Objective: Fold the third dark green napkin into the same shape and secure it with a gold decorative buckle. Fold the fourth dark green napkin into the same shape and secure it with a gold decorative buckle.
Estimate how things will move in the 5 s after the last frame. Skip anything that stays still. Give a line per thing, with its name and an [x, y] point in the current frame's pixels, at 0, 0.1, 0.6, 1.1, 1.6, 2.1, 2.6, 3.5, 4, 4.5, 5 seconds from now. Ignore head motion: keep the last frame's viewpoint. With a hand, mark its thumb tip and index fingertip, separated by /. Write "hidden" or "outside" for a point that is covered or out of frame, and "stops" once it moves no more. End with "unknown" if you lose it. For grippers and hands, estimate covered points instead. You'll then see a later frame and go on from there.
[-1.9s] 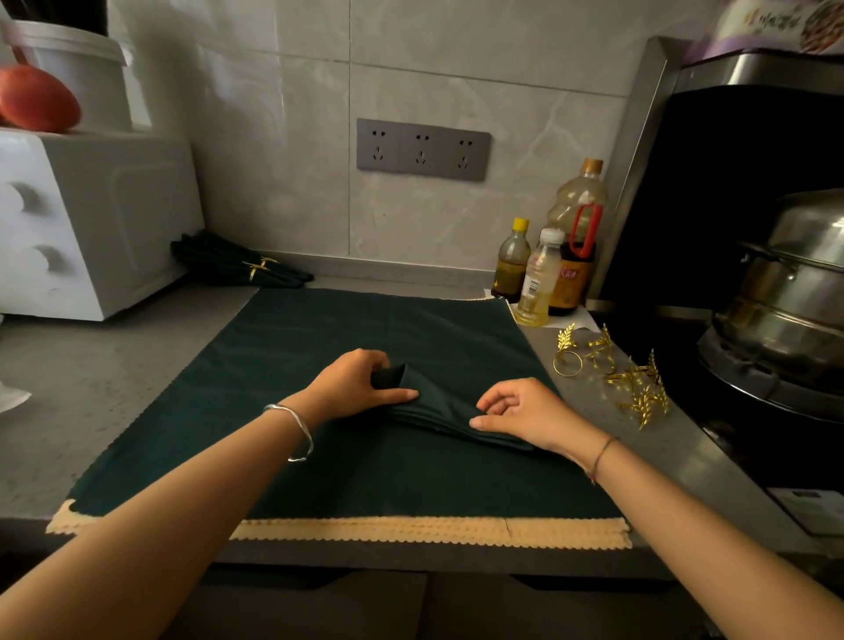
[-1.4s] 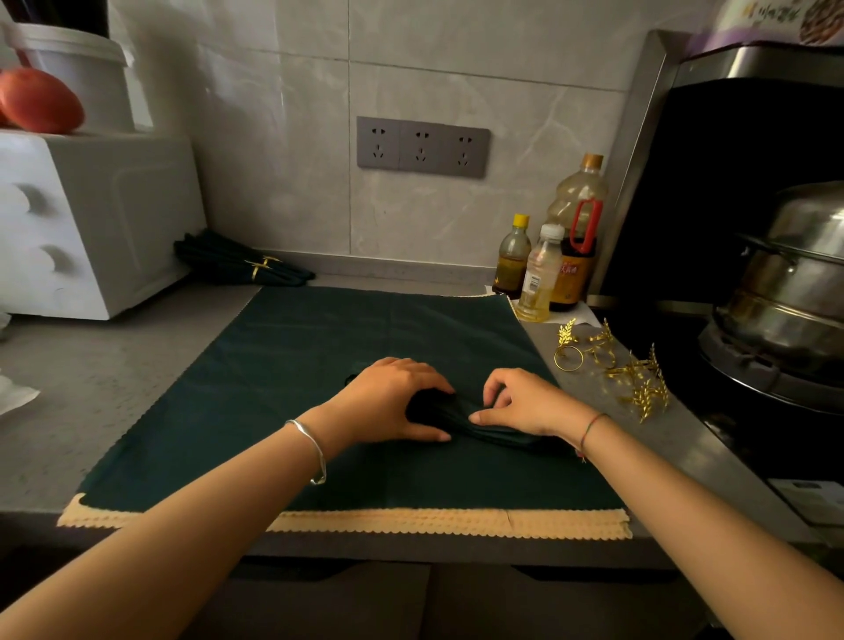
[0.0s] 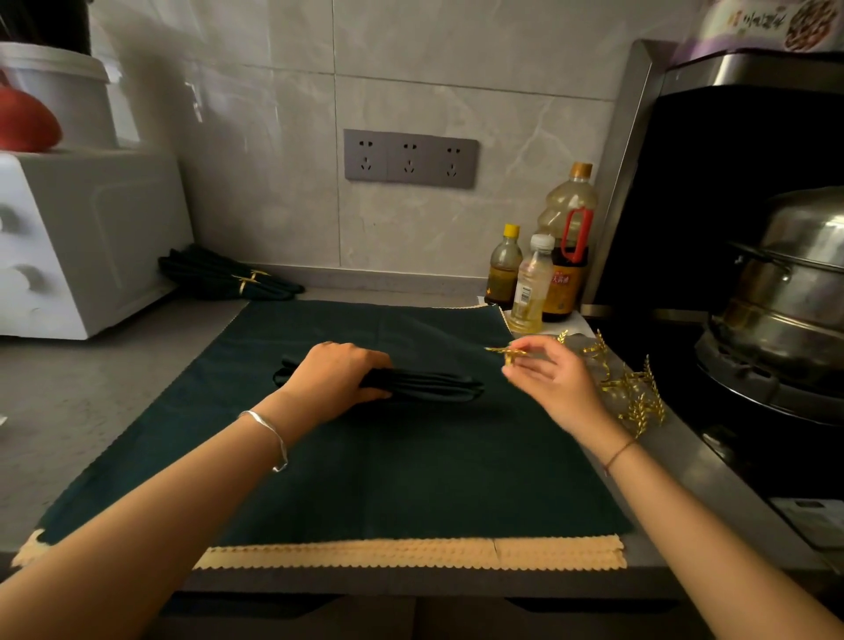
dark green napkin (third): [385, 383] [383, 385] [375, 409] [368, 416] [363, 402] [329, 378] [220, 277] [198, 297] stops
gold leaf napkin buckle: [508, 354] [487, 368] [425, 411] [412, 419] [386, 404] [360, 378] [246, 276] [207, 297] stops
left hand: [396, 380]/[398, 361] [392, 385]/[395, 365] [393, 406]/[398, 387] [424, 437]/[428, 386] [397, 420]/[401, 375] [246, 347]/[244, 312] [186, 337]/[176, 317] [210, 338]/[200, 320] [349, 484]/[356, 412] [365, 533]/[382, 460] [357, 509]/[372, 478]
right hand: [504, 371]/[511, 346] [485, 390]/[486, 359] [426, 429]/[422, 385] [432, 434]/[428, 408] [427, 421]/[425, 407] [357, 408]/[362, 369] [245, 296]/[260, 282] [296, 323]/[307, 305] [404, 470]/[399, 419] [419, 534]/[401, 495] [424, 497]/[417, 497]

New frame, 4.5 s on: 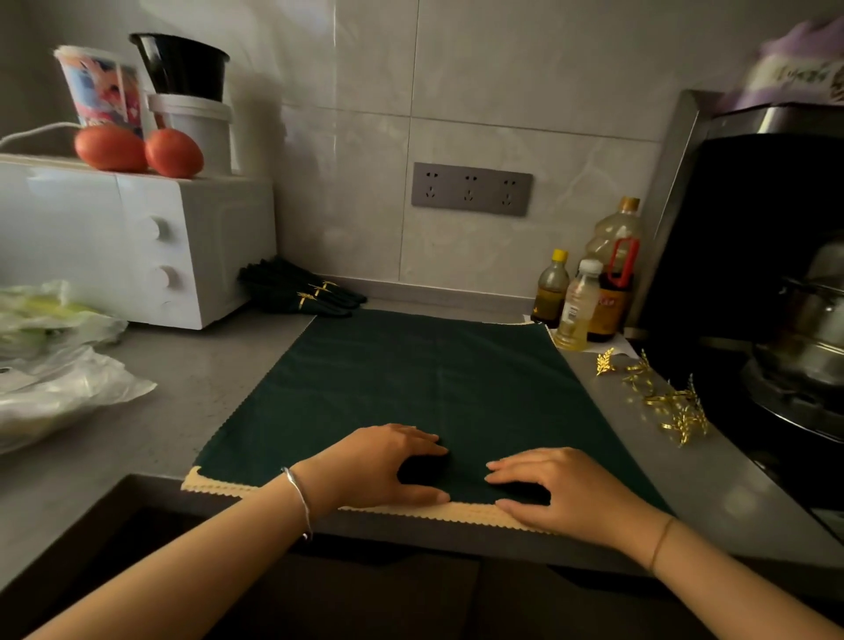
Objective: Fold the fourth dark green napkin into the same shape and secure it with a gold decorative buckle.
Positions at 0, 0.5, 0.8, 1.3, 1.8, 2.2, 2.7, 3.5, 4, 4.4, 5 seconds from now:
dark green napkin (fourth): [429, 399] [426, 397] [426, 395] [436, 413] [445, 422] [441, 396] [443, 391] [446, 400] [441, 411] stops
left hand: [447, 494]/[455, 440] [441, 473]/[447, 454] [430, 471]/[440, 456] [362, 415]/[346, 425] [361, 375]/[354, 380] [360, 331]/[356, 328] [400, 354]/[401, 338] [422, 445]/[442, 417] [441, 429]/[439, 397] [433, 420]/[427, 389] [355, 396]/[336, 368]
right hand: [491, 499]/[473, 469] [495, 470]/[487, 471] [489, 480]/[475, 462] [542, 442]/[566, 456] [537, 393]/[551, 405] [505, 352]/[510, 349] [488, 361]/[483, 349] [515, 443]/[480, 426] [451, 414]/[450, 391] [442, 414]/[441, 390] [556, 419]/[571, 397]

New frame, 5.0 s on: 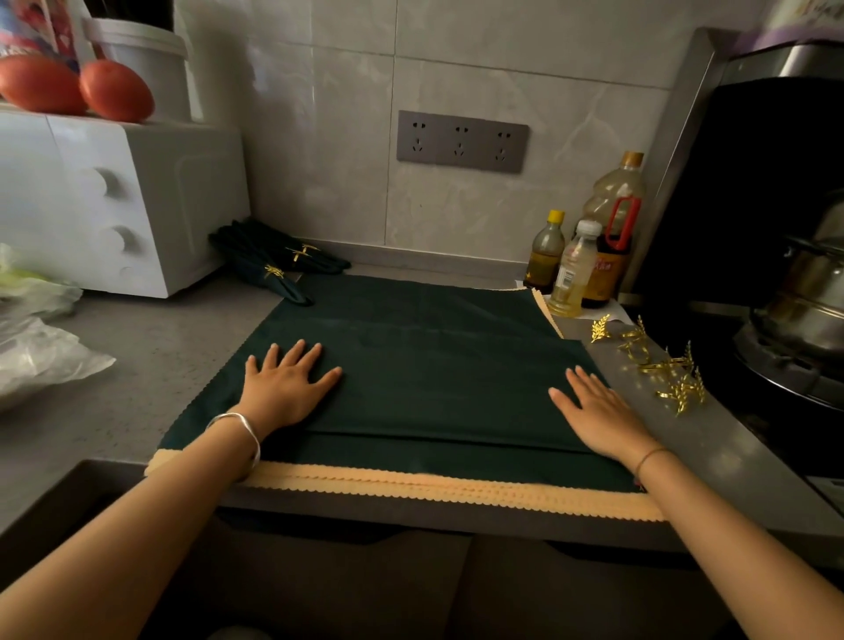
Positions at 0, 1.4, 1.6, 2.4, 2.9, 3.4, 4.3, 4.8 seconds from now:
left hand: [338, 368]/[317, 338] [287, 319]/[285, 306] [334, 381]/[336, 348] [357, 372]/[356, 346] [358, 375]/[357, 345] [379, 376]/[366, 344] [437, 378]/[425, 346] [434, 377]/[431, 347]
right hand: [550, 389]/[566, 366] [354, 326]/[344, 322] [412, 368]/[391, 361] [437, 384]/[403, 388] [380, 364]/[374, 342] [455, 335]/[459, 316] [560, 332]/[560, 323] [464, 416]/[451, 400]

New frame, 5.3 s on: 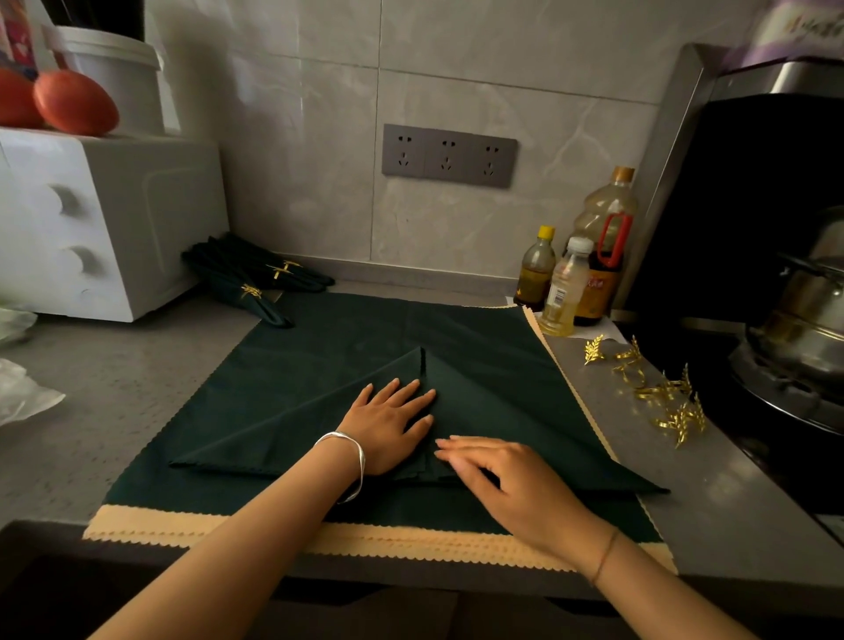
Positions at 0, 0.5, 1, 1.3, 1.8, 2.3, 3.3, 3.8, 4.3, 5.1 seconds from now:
dark green napkin (fourth): [425, 422] [426, 423] [426, 423] [426, 423] [426, 423] [418, 420] [414, 418] [413, 415] [413, 415] [406, 416]
left hand: [431, 414]/[436, 383] [438, 424]/[432, 383] [439, 423]/[434, 382] [445, 438]/[439, 394] [443, 524]/[451, 449] [440, 532]/[450, 452] [451, 530]/[447, 438] [447, 535]/[450, 451] [448, 535]/[452, 455] [388, 428]/[403, 408]
right hand: [447, 455]/[427, 440] [439, 384]/[437, 361] [577, 459]/[575, 412] [542, 479]/[525, 420] [500, 500]/[472, 446] [588, 434]/[583, 421] [434, 360]/[440, 344] [467, 481]/[440, 435] [503, 425]/[498, 389] [421, 477]/[413, 482]

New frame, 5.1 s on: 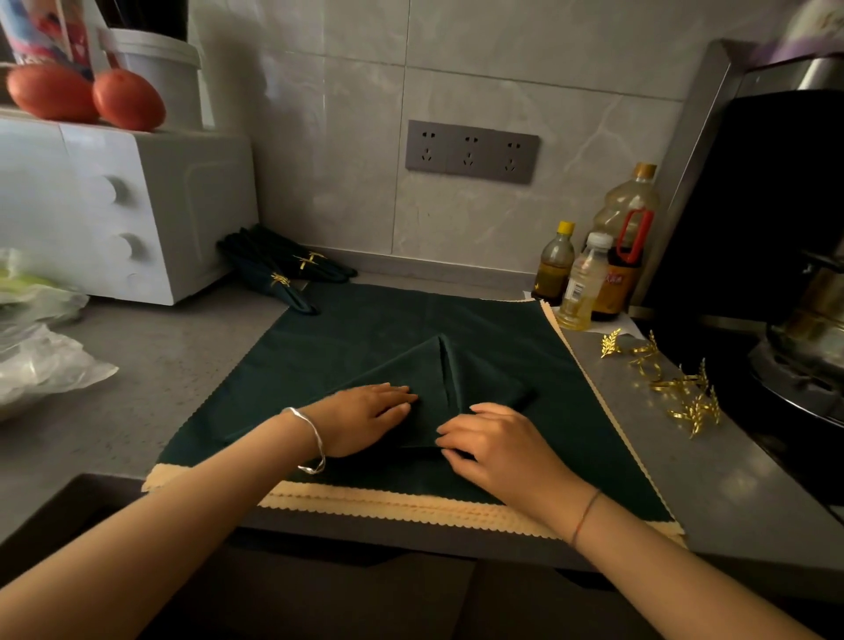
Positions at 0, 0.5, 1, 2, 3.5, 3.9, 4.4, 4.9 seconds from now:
dark green napkin (fourth): [429, 396] [439, 434] [448, 396] [483, 410] [476, 407] [476, 407] [471, 400] [466, 393]
left hand: [411, 408]/[425, 391] [350, 439]/[389, 429] [389, 408]/[383, 412] [426, 354]/[424, 354] [474, 420]/[479, 385] [469, 419]/[476, 383] [495, 430]/[477, 392] [470, 407]/[471, 382]
right hand: [443, 452]/[435, 458] [514, 472]/[499, 465] [492, 446]/[511, 455] [527, 398]/[539, 384] [492, 378]/[479, 357] [519, 441]/[495, 408] [530, 404]/[520, 398] [511, 401]/[516, 397]

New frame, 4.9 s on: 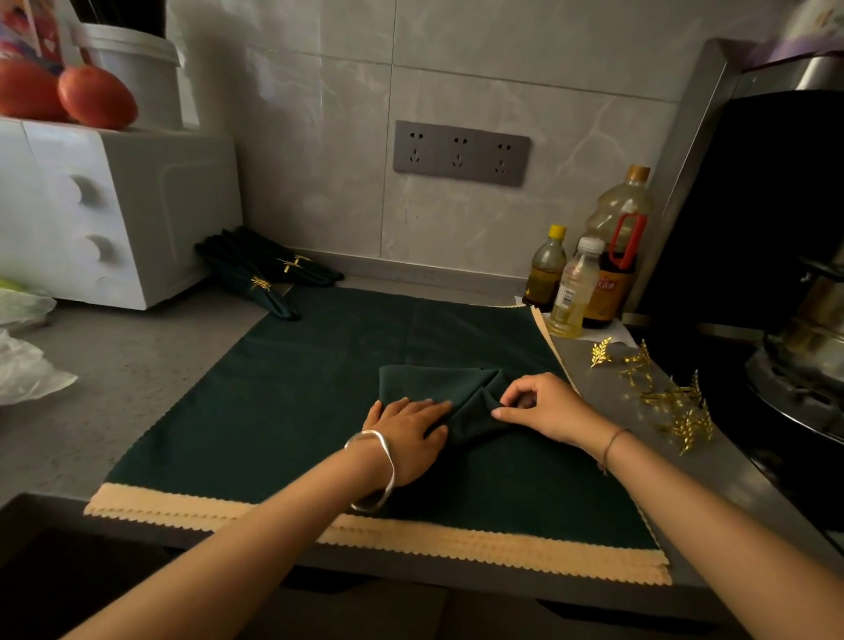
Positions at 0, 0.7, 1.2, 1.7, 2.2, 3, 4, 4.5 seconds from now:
dark green napkin (fourth): [446, 405] [476, 448] [484, 458] [482, 456] [486, 454] [489, 432] [484, 425] [513, 446]
left hand: [447, 421]/[450, 394] [440, 416]/[415, 381] [474, 423]/[486, 389] [468, 423]/[481, 390] [469, 501]/[484, 436] [459, 408]/[458, 385] [463, 419]/[480, 398] [458, 481]/[489, 394]
right hand: [491, 414]/[497, 410] [490, 397]/[494, 383] [495, 391]/[497, 380] [545, 480]/[516, 455] [526, 511]/[514, 476] [511, 459]/[515, 417] [515, 448]/[480, 403] [498, 445]/[481, 435]

